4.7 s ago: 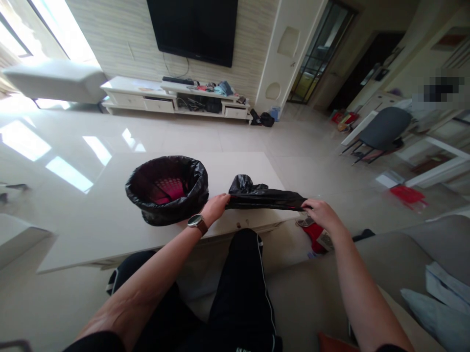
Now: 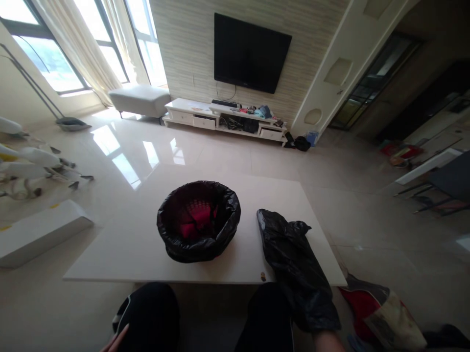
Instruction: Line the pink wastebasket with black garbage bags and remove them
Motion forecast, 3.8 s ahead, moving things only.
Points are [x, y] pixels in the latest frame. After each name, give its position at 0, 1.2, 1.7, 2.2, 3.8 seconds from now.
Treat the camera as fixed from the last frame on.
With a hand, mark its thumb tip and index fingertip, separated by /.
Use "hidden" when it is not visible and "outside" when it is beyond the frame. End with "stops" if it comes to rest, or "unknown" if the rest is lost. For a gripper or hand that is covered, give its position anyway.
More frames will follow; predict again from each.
clear plastic bottle with green label: hidden hidden hidden [360, 247] [209, 216]

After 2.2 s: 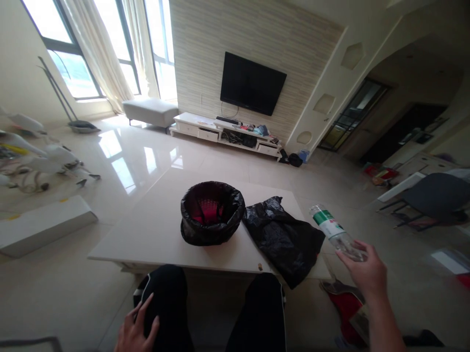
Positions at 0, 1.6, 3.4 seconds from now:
pink plastic wastebasket: [211, 213] [211, 213] [211, 229]
black garbage bag with red drawstring: [212, 229] [212, 229] [212, 250]
clear plastic bottle with green label: [336, 235] [216, 212] [216, 212]
left hand: [155, 314]/[150, 296] [152, 321]/[152, 301] [205, 274]/[195, 261]
right hand: [338, 248]/[352, 242] [257, 281]/[259, 270] [234, 267]/[230, 263]

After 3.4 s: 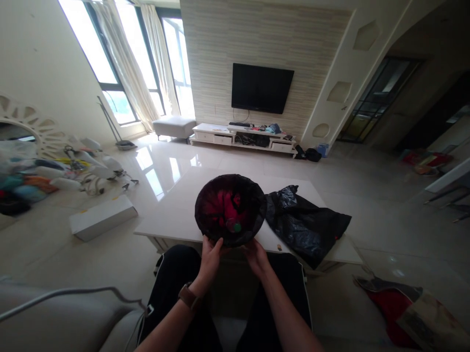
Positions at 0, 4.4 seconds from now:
left hand: [224, 237]/[216, 230] [242, 322]/[247, 310]

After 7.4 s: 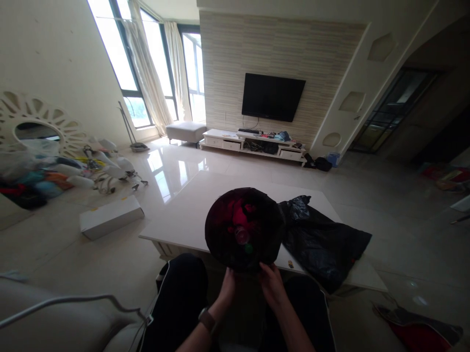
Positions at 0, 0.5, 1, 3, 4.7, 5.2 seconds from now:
pink plastic wastebasket: [242, 224] [242, 223] [233, 224] [244, 242] stops
black garbage bag with red drawstring: [245, 242] [243, 239] [238, 216] [249, 207] stops
right hand: [259, 261]/[262, 257] [260, 257]/[262, 251] [250, 238]/[254, 238] [291, 189]/[303, 192] [287, 174]/[289, 174] [282, 176]/[285, 178]

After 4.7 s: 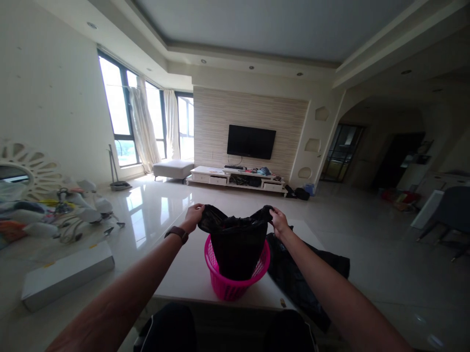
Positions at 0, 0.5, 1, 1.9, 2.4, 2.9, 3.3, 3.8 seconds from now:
left hand: [210, 204]/[207, 208] [215, 214]/[209, 214] [210, 200]/[211, 206] [211, 196]/[208, 197] [213, 197]/[210, 197] [221, 189]/[215, 189] [243, 188]/[242, 181] [237, 189]/[237, 182]
right hand: [267, 208]/[268, 207] [263, 209]/[266, 211] [263, 202]/[267, 206] [272, 206]/[275, 200] [279, 223]/[283, 221] [262, 206]/[266, 198] [258, 187]/[260, 179] [238, 189]/[244, 177]

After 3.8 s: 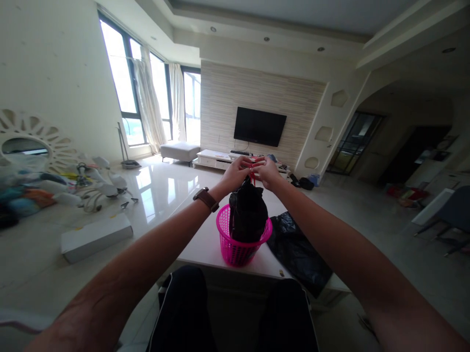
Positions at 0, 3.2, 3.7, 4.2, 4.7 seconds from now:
black garbage bag with red drawstring: [248, 212] [352, 203] [334, 219] [341, 224] [317, 195]
left hand: [251, 170]/[252, 163] [249, 264]/[252, 256] [249, 266]/[252, 259] unknown
right hand: [251, 170]/[257, 159] [465, 125]/[439, 132] [406, 133]/[395, 136] [367, 139]/[362, 142] [373, 146]/[365, 148]

